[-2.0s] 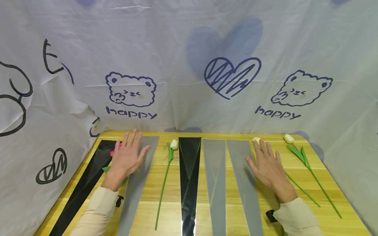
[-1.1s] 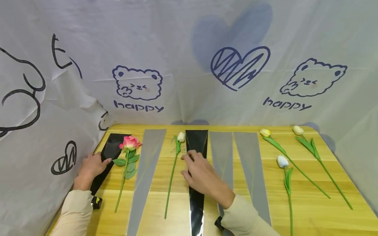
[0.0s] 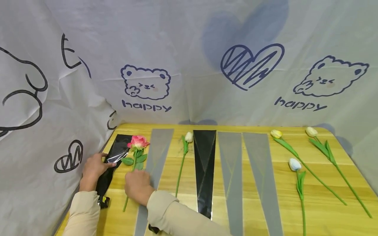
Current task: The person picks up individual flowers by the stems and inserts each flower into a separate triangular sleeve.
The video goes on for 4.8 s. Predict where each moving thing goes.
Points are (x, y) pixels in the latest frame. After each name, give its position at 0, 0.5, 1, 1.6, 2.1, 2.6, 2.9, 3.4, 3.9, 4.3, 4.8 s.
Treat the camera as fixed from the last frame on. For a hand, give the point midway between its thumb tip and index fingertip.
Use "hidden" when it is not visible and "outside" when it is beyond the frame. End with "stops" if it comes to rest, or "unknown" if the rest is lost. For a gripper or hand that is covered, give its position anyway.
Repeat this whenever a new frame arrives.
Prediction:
pink rose: (135, 161) (149, 148) (193, 113) (234, 102) (244, 100) (260, 94) (272, 98) (250, 110) (232, 123) (234, 123) (231, 125)
black triangular sleeve: (107, 173) (111, 167) (137, 162) (169, 157) (176, 163) (172, 167) (172, 170) (175, 170) (177, 172) stops
left hand: (113, 157) (116, 154) (141, 137) (166, 128) (175, 135) (185, 141) (192, 145) (197, 146) (202, 147) (204, 147) (200, 144)
right hand: (131, 182) (162, 163) (201, 139) (231, 131) (233, 129) (238, 125) (240, 123) (224, 130) (212, 141) (214, 142) (235, 125)

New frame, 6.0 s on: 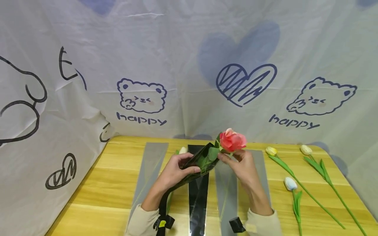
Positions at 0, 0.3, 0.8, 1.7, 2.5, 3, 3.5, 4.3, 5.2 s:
pink rose: (209, 158) (209, 161) (211, 162) (209, 165) (207, 159) (208, 162) (198, 176) (139, 162) (123, 168)
black triangular sleeve: (171, 188) (174, 188) (178, 189) (180, 187) (185, 188) (181, 190) (180, 194) (131, 184) (116, 183)
left hand: (199, 163) (199, 164) (200, 166) (200, 168) (200, 162) (201, 164) (205, 165) (145, 150) unknown
right hand: (217, 150) (218, 152) (218, 154) (220, 157) (229, 144) (233, 139) (222, 150) (219, 148) (200, 163)

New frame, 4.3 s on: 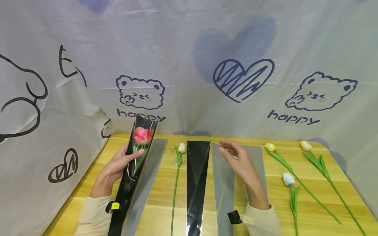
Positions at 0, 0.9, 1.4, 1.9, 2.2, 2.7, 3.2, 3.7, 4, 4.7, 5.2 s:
pink rose: (138, 157) (122, 163) stops
black triangular sleeve: (130, 178) (115, 178) stops
gray translucent triangular sleeve: (145, 184) (145, 184) (145, 184) (151, 173) (149, 169) (157, 166) (172, 167) (172, 169) (171, 170) (166, 171) (164, 171)
white tulip: (177, 182) (177, 182) (177, 182) (177, 182) (177, 175) (195, 166) (223, 150) (232, 149) (231, 150) (234, 148) (257, 132)
right hand: (216, 144) (198, 158) (191, 161) (180, 172) (176, 172) (194, 161) (220, 146) (228, 144) (228, 145) (232, 140) (251, 129)

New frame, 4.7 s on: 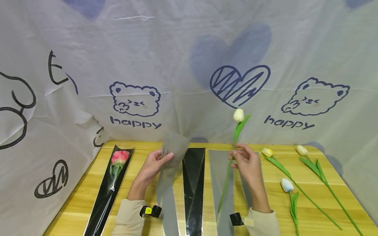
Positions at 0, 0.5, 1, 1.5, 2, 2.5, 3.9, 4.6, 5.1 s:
gray translucent triangular sleeve: (165, 185) (163, 186) (163, 189) (165, 189) (165, 189) (163, 189) (176, 179) stops
white tulip: (233, 155) (256, 138) (276, 136) (244, 139) (222, 143) (209, 152) (207, 160) (203, 154) (205, 155)
left hand: (173, 152) (178, 158) (183, 163) (187, 163) (189, 161) (191, 162) stops
right hand: (230, 147) (250, 136) (265, 134) (241, 136) (218, 142) (206, 150) (206, 158) (221, 142) (222, 142)

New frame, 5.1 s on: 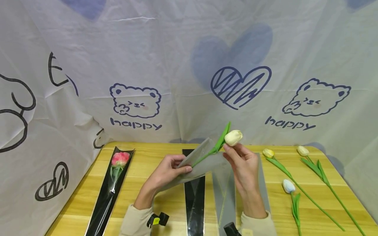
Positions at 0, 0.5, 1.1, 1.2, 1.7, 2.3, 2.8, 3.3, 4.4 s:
gray translucent triangular sleeve: (176, 182) (178, 182) (178, 183) (177, 182) (178, 180) (191, 187) (196, 187) (194, 182) (198, 173)
white tulip: (206, 157) (199, 163) (196, 162) (196, 162) (196, 160) (205, 162) (208, 164) (202, 159) (199, 148)
left hand: (191, 166) (192, 166) (193, 164) (192, 163) (190, 157) (199, 160) (202, 161) (198, 154) (183, 149)
right hand: (223, 143) (217, 147) (214, 149) (217, 148) (215, 150) (222, 144) (225, 143) (214, 150) (210, 150)

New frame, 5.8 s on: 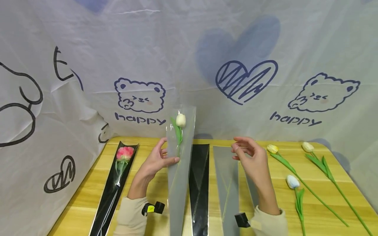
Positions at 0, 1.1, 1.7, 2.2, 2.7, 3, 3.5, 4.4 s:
gray translucent triangular sleeve: (178, 169) (166, 185) (164, 180) stops
white tulip: (179, 144) (165, 165) stops
black triangular sleeve: (199, 188) (199, 188) (198, 190) (190, 183) (198, 181) (203, 183) (202, 183) (202, 187)
yellow tulip: (303, 184) (303, 184) (303, 184) (303, 184) (303, 184) (307, 186) (303, 170) (292, 130)
left hand: (176, 148) (166, 156) (194, 164) (194, 155) (195, 147) (195, 148) (197, 148) (208, 153)
right hand: (230, 141) (253, 144) (288, 151) (311, 171) unknown

